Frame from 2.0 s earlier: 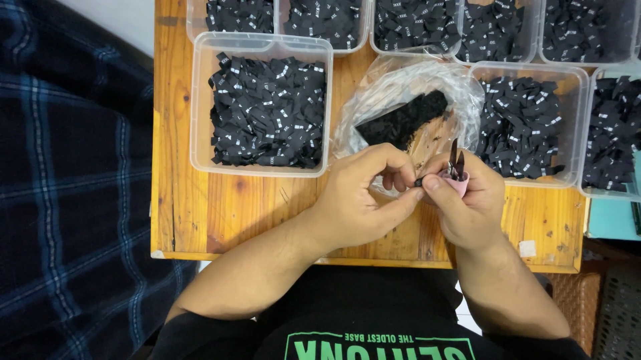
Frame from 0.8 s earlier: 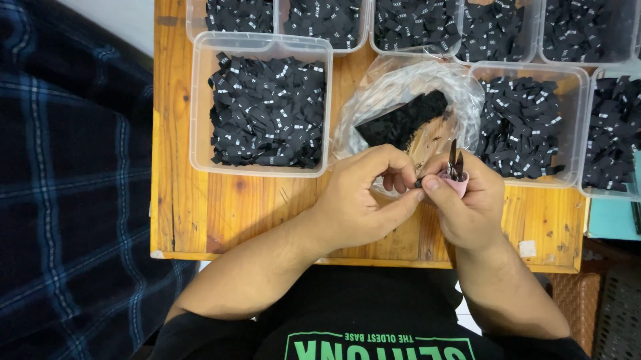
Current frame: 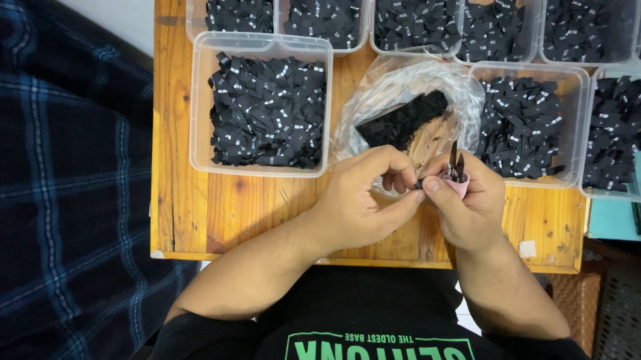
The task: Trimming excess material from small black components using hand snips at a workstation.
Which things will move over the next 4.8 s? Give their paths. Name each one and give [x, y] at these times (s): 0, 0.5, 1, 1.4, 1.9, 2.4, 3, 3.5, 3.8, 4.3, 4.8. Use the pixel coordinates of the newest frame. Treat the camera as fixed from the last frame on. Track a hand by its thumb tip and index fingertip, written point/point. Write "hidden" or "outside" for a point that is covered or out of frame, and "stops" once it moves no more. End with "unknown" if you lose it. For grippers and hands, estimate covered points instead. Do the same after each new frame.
left hand: [427, 190]/[414, 183] [425, 189]/[415, 184] [425, 191]/[413, 185] [423, 186]/[416, 181] [421, 181]/[417, 179] [417, 184]/[427, 178] [419, 183]/[419, 168] [415, 192]/[422, 174] [416, 186]/[422, 170] [420, 185]/[425, 173] [421, 186]/[425, 177]
right hand: [429, 172]/[431, 169] [428, 175]/[429, 173] [425, 176]/[427, 176] [428, 171]/[428, 171] [424, 175]/[425, 175] [419, 181]/[426, 180] [421, 179]/[426, 176] [419, 178]/[423, 178] [424, 175]/[425, 176] [427, 177]/[429, 176] [417, 173]/[420, 169]

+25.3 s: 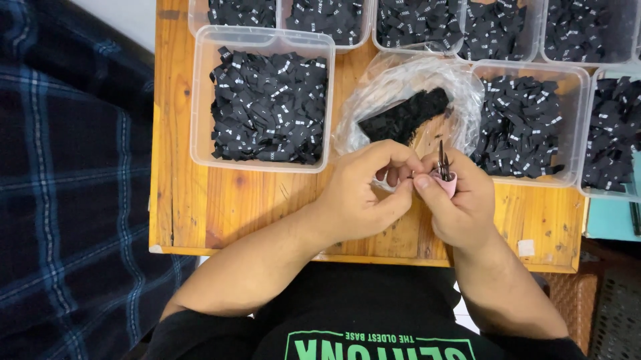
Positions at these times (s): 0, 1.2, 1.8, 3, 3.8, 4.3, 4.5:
pink-handled thread snips: [444, 176] [453, 177] [452, 176] [456, 179] [453, 184] [462, 184] [460, 185]
small black fabric label: [412, 177] [421, 186] [420, 191] [417, 174] [415, 178] [419, 183] [423, 180]
right hand: [418, 171]/[421, 173] [424, 179]/[425, 181] [423, 185]/[425, 186] [422, 173]/[427, 169] [420, 173]/[425, 169] [429, 175]/[430, 171] [429, 175]/[428, 169]

